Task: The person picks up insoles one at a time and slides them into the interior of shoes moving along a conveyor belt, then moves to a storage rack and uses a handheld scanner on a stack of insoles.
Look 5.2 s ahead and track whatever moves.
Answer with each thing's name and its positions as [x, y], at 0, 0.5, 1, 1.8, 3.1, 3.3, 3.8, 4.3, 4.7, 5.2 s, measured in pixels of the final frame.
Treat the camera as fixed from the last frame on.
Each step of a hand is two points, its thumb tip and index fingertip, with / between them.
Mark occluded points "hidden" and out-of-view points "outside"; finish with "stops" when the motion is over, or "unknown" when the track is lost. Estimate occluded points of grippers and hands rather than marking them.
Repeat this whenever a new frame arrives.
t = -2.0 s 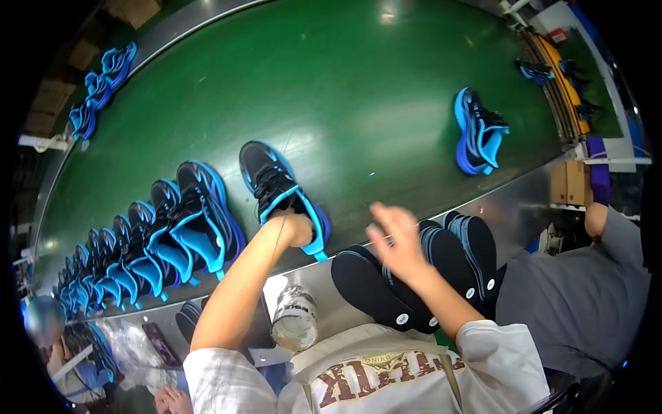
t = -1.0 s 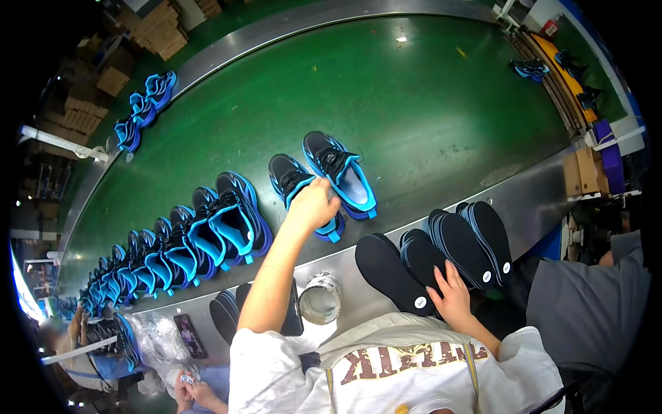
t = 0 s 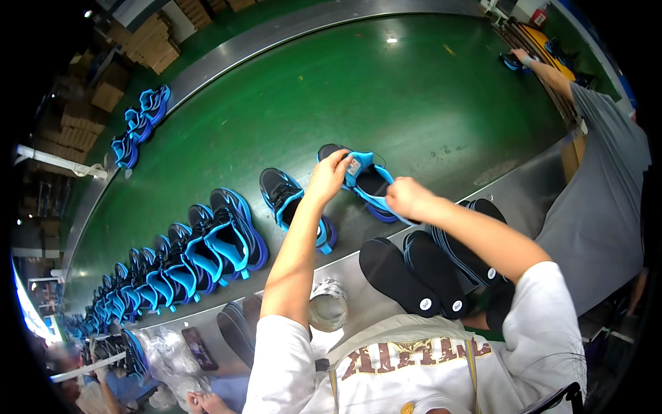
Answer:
black and blue sneaker: [362, 184] [360, 183] [356, 182] [359, 182] [347, 173] [340, 180] [328, 181] stops
black and blue sneaker: hidden hidden [553, 159] [553, 159] [487, 118] [458, 124] [374, 160] [373, 162] [384, 174] [381, 175]
black insole with blue underside: [376, 187] [370, 184] [364, 187] [369, 189] [358, 178] [348, 186] [338, 186] stops
black insole with blue underside: hidden hidden hidden hidden hidden [416, 261] [411, 260] [446, 200] [395, 174] [391, 178]
left hand: [350, 157]/[348, 152] [356, 165]/[345, 168] [356, 170]/[349, 170] [350, 168]/[336, 157] [329, 182]/[324, 183] [319, 188]/[315, 190] [290, 214]/[292, 208] [377, 160]/[362, 133] [371, 145]/[364, 157] [376, 153]/[367, 154]
right hand: [391, 201]/[395, 202] [391, 208]/[389, 199] [375, 198]/[375, 194] [381, 216]/[399, 212] [495, 142]/[500, 136] [463, 150]/[465, 145] [417, 286]/[424, 266] [459, 230]/[463, 222] [410, 185]/[412, 185] [402, 199]/[404, 186]

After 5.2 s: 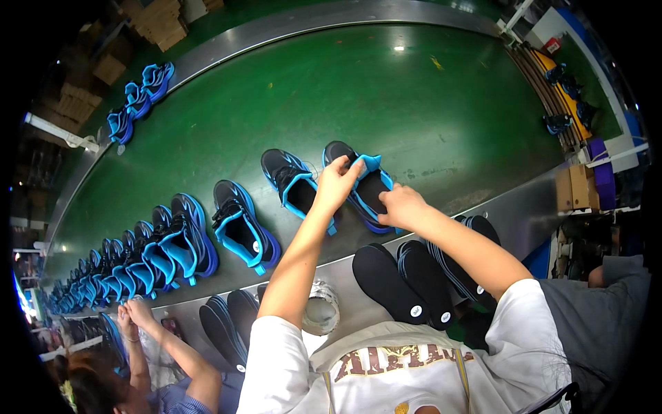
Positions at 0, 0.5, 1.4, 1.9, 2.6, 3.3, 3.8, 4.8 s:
black and blue sneaker: [362, 187] [359, 188] [359, 190] [356, 186] [346, 177] [333, 180] stops
black and blue sneaker: hidden hidden hidden hidden [567, 184] [567, 184] [498, 141] [418, 177]
black insole with blue underside: [372, 191] [367, 190] [364, 192] [368, 197] [352, 186] [338, 190] stops
left hand: [359, 163]/[349, 162] [356, 164]/[350, 178] [347, 166]/[340, 156] [358, 188]/[351, 175] [324, 168]/[322, 157] [295, 251]/[299, 264] [351, 297]/[349, 292] [391, 157]/[383, 138]
right hand: [382, 216]/[386, 202] [368, 203]/[370, 202] [371, 216]/[373, 212] [387, 234]/[392, 228] [365, 225]/[365, 212] [491, 173]/[507, 155] [495, 163]/[501, 161] [452, 303]/[460, 283]

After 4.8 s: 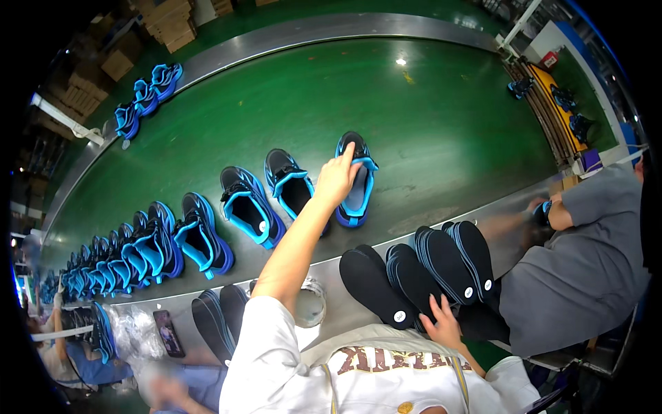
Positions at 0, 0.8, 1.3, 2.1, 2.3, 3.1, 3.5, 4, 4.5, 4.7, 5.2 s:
black and blue sneaker: [355, 179] [362, 185] [371, 185] [365, 181] [365, 179] [365, 184] [365, 184] [355, 180] [362, 180] [364, 179] [372, 178]
black insole with blue underside: [419, 285] [391, 212] [401, 208] [372, 192] [368, 190] [371, 195] [371, 190] [372, 193] [374, 196] [376, 192] [376, 191]
left hand: [358, 165]/[350, 146] [355, 161]/[348, 162] [362, 164]/[352, 163] [356, 166]/[348, 166] [354, 167]/[348, 167] [356, 171]/[354, 175] [361, 167]/[353, 164] [371, 176]/[368, 166] [359, 176]/[355, 165] [365, 184]/[356, 167] [353, 181]/[346, 171]
right hand: [423, 317]/[433, 296] [392, 202]/[397, 207] [401, 210]/[410, 209] [381, 212]/[383, 210] [371, 204]/[372, 202] [380, 213]/[383, 208] [381, 209]/[367, 199] [353, 200]/[348, 195] [379, 223]/[392, 216] [391, 218]/[392, 210] [386, 225]/[389, 217]

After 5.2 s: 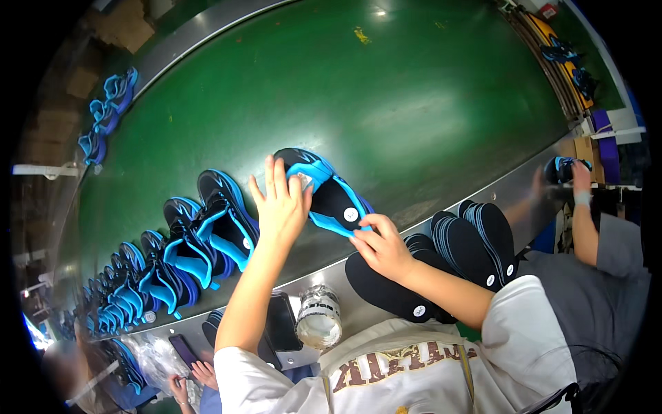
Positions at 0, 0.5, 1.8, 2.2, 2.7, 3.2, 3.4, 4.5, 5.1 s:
black and blue sneaker: [230, 214] [230, 214] [230, 214] [230, 214] [230, 214] [221, 232] [226, 224] [217, 233] [217, 233]
black and blue sneaker: [324, 193] [301, 185] [280, 185] [272, 192] [280, 192] [261, 198] stops
black and blue sneaker: hidden [604, 208] [490, 106] [432, 123] [351, 167] [351, 167] [351, 167] [339, 169] [337, 170]
black insole with blue underside: [337, 203] [295, 184] [278, 190] [274, 196] [275, 191] [264, 206] stops
black insole with blue underside: hidden hidden hidden [389, 275] [394, 267] [401, 266] [407, 270] [350, 165] [352, 171]
left hand: [307, 189]/[295, 180] [259, 171]/[261, 157] [251, 178]/[237, 172] [193, 180]/[201, 176] [241, 167]/[238, 161] [209, 236]/[192, 213] [196, 222]/[191, 210] [324, 141]/[328, 159] [330, 147]/[328, 163]
right hand: [356, 244]/[358, 235] [386, 293]/[383, 273] [502, 135]/[508, 128] [458, 152]/[460, 152] [407, 304]/[413, 281] [413, 302]/[421, 280] [425, 300]/[434, 273] [363, 182]/[363, 177] [369, 190]/[370, 186]

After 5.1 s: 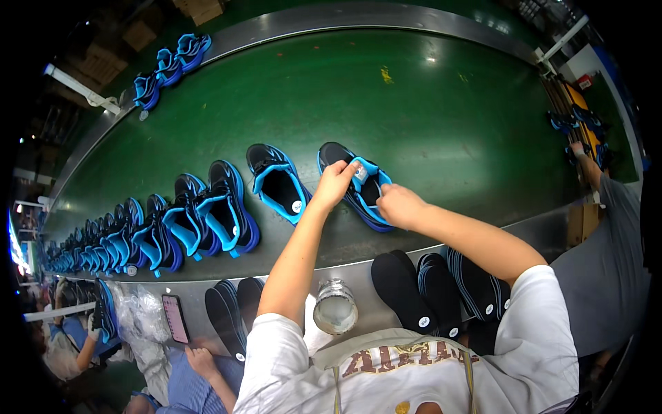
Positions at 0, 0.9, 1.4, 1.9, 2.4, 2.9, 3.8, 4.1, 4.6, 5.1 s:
black and blue sneaker: hidden [576, 221] [576, 221] [576, 221] [576, 221] [576, 221] [576, 221] [521, 155] [498, 165] [449, 174]
black smartphone: [275, 317] [275, 317] [275, 317] [275, 317] [275, 317] [323, 297] [318, 296] [320, 297] [327, 300] [365, 308]
left hand: [358, 162]/[353, 176] [360, 172]/[359, 158] [360, 188]/[361, 175] [361, 270]/[357, 264] [361, 313]/[365, 304] [316, 301]/[297, 294] [329, 303]/[295, 303] [329, 305]/[298, 304] [332, 305]/[297, 301] [402, 181]/[404, 169]
right hand: [382, 210]/[383, 207] [374, 212]/[378, 208] [392, 234]/[395, 227] [394, 258]/[395, 233] [413, 304]/[411, 287] [419, 300]/[416, 285] [505, 173]/[516, 157] [513, 167]/[521, 155] [481, 175]/[481, 175] [468, 297]/[474, 276]

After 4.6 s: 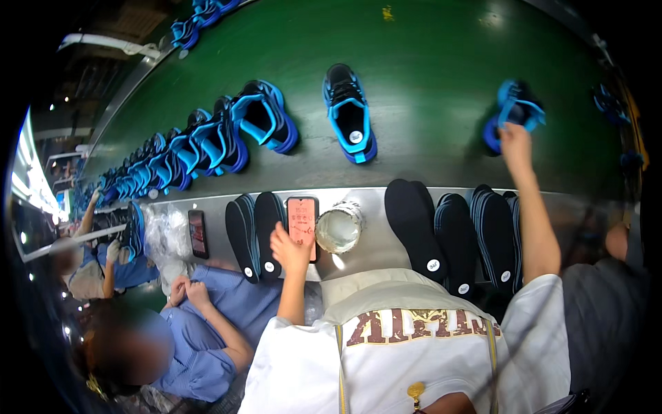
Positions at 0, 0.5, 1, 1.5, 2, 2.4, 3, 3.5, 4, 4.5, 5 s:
black and blue sneaker: [514, 116] [438, 110] [445, 115] [443, 116] [440, 117] [439, 119] [437, 121] [442, 126] [441, 121] [418, 119] [447, 140]
black insole with blue underside: [455, 244] [457, 239] [503, 202] [446, 122] [440, 125] [438, 128] [438, 130] [450, 148] [439, 132] [414, 121] [449, 142]
black smartphone: [302, 226] [325, 235] stops
left hand: [311, 233]/[278, 222] [376, 112]/[378, 98] [442, 79]/[432, 73] [443, 89]/[434, 85] [438, 90]/[437, 94] [433, 96]/[432, 97] [425, 103]/[422, 90] [436, 133]/[436, 116] [411, 104]/[409, 94] [404, 97]/[401, 85] [387, 140]/[389, 148]
right hand: [502, 127]/[503, 128] [453, 266]/[464, 244] [506, 243]/[508, 234] [451, 145]/[454, 140] [447, 142]/[448, 140] [443, 146]/[443, 143] [442, 160]/[450, 159] [457, 191]/[462, 187] [444, 169]/[451, 155] [436, 263]/[450, 237] [437, 254]/[452, 227]

